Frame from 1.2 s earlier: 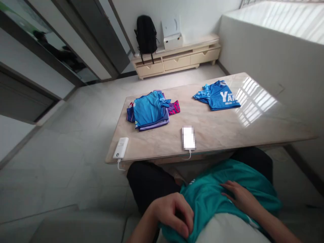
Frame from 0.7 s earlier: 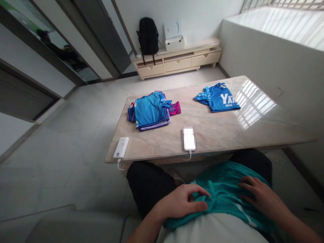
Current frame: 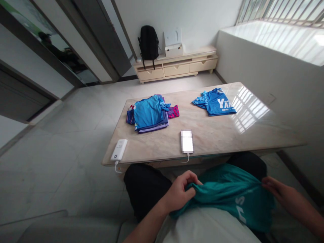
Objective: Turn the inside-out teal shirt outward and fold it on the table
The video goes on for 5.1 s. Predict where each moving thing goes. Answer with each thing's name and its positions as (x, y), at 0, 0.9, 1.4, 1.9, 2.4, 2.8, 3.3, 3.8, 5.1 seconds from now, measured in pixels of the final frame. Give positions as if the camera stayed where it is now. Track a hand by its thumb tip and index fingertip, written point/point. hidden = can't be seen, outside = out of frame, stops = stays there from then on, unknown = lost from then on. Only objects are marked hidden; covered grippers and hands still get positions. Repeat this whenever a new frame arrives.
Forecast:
teal T-shirt: (228, 194) (233, 182) (225, 186) (228, 178) (225, 179) (220, 178) (218, 193) (210, 189) (201, 171)
left hand: (195, 194)/(199, 186) (194, 178)/(193, 179) (210, 202)/(195, 204) (195, 180)/(194, 178) (186, 173)/(189, 170) (173, 167)/(179, 167) (202, 175)/(207, 180) (210, 172)/(208, 171) (195, 167)/(198, 165)
right hand: (263, 185)/(262, 186) (279, 181)/(271, 173) (263, 179)/(256, 179) (263, 175)/(262, 171) (263, 174)/(256, 168) (263, 175)/(256, 170) (237, 178)/(234, 185) (214, 175)/(210, 164) (207, 169)/(205, 166)

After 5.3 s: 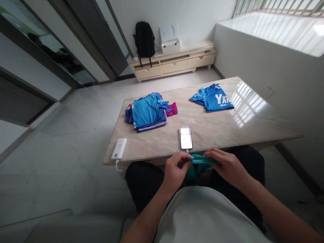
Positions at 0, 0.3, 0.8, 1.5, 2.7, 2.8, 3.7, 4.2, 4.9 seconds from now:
teal T-shirt: (197, 165) (199, 164) (200, 169) (208, 168) (238, 145) (239, 137) (232, 105) (213, 118) (213, 119)
left hand: (191, 160)/(192, 159) (193, 158)/(191, 156) (192, 163)/(197, 161) (201, 170)/(198, 170) (188, 155)/(185, 156) (188, 142)/(184, 143) (190, 72)/(189, 73) (185, 89)/(184, 90) (208, 155)/(206, 160)
right hand: (207, 160)/(203, 160) (205, 161)/(205, 161) (204, 168)/(200, 165) (214, 163)/(207, 160) (288, 123)/(281, 116) (291, 109)/(285, 103) (275, 33)/(278, 31) (217, 72)/(218, 72) (237, 143)/(236, 147)

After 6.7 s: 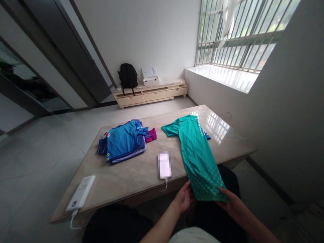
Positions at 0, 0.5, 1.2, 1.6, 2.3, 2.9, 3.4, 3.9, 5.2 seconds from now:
teal T-shirt: (196, 155) (198, 166) (195, 140) (192, 139) (191, 139) (192, 137) (193, 140) (193, 139) (195, 141)
left hand: (190, 180)/(196, 183) (195, 201)/(199, 198) (185, 123)/(187, 124) (187, 150)/(185, 145) unknown
right hand: (217, 187)/(215, 186) (225, 202)/(221, 202) (208, 119)/(205, 121) (208, 142)/(207, 144) (206, 149)/(207, 150) (213, 138)/(212, 139) (215, 146)/(216, 146) (199, 142)/(199, 137) (232, 179)/(231, 166)

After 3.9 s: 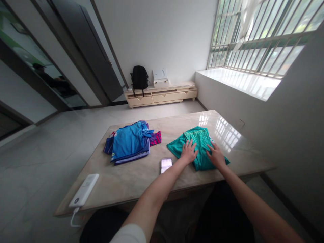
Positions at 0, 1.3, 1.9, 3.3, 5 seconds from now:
light and royal blue jersey: (129, 140) (131, 140) (130, 143) (149, 218) (163, 241)
left hand: (198, 151)/(196, 144) (134, 157)/(131, 150) (127, 165)/(130, 163) (131, 211)/(130, 202) (148, 202)/(147, 194)
right hand: (206, 151)/(206, 145) (241, 198)/(242, 183) (238, 192)/(240, 187) (152, 234)/outside (162, 229)/(159, 231)

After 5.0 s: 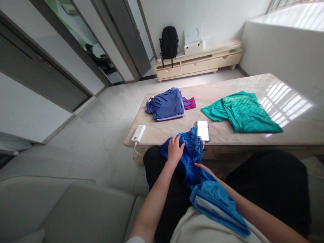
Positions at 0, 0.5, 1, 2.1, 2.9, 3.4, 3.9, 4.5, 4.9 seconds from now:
light and royal blue jersey: (197, 172) (197, 169) (202, 176) (231, 164) (238, 153) (270, 150) (268, 149) (226, 166) (223, 166)
left hand: (186, 144)/(185, 140) (179, 146)/(178, 146) (184, 166)/(182, 162) (170, 155)/(166, 153) (160, 155)/(163, 155) (235, 189)/(232, 168) (229, 169)/(225, 168) (230, 166)/(227, 165) (226, 165)/(222, 158)

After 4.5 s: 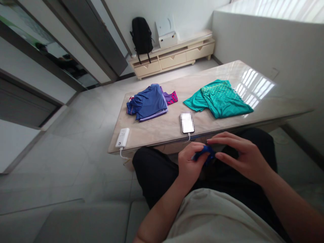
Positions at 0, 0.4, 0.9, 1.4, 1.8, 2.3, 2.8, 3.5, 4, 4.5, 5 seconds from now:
light and royal blue jersey: (207, 154) (205, 154) (211, 151) (205, 147) (200, 151) (196, 151) (204, 166) (214, 174) (212, 172) (214, 172) (198, 157)
left hand: (211, 152)/(208, 152) (208, 153)/(204, 146) (190, 156)/(191, 154) (173, 144)/(173, 145) (166, 149)/(173, 145) (161, 147)/(167, 144) (181, 156)/(190, 159) (207, 160)/(209, 156) (203, 167)/(208, 166) (202, 166)/(208, 165) (193, 151)/(194, 149)
right hand: (216, 152)/(210, 142) (210, 147)/(207, 147) (233, 131)/(231, 131) (237, 132)/(238, 130) (231, 141)/(232, 140) (226, 140)/(226, 137) (220, 153)/(220, 154) (203, 160)/(195, 143) (206, 158)/(203, 156) (206, 155)/(201, 155) (203, 161)/(200, 146)

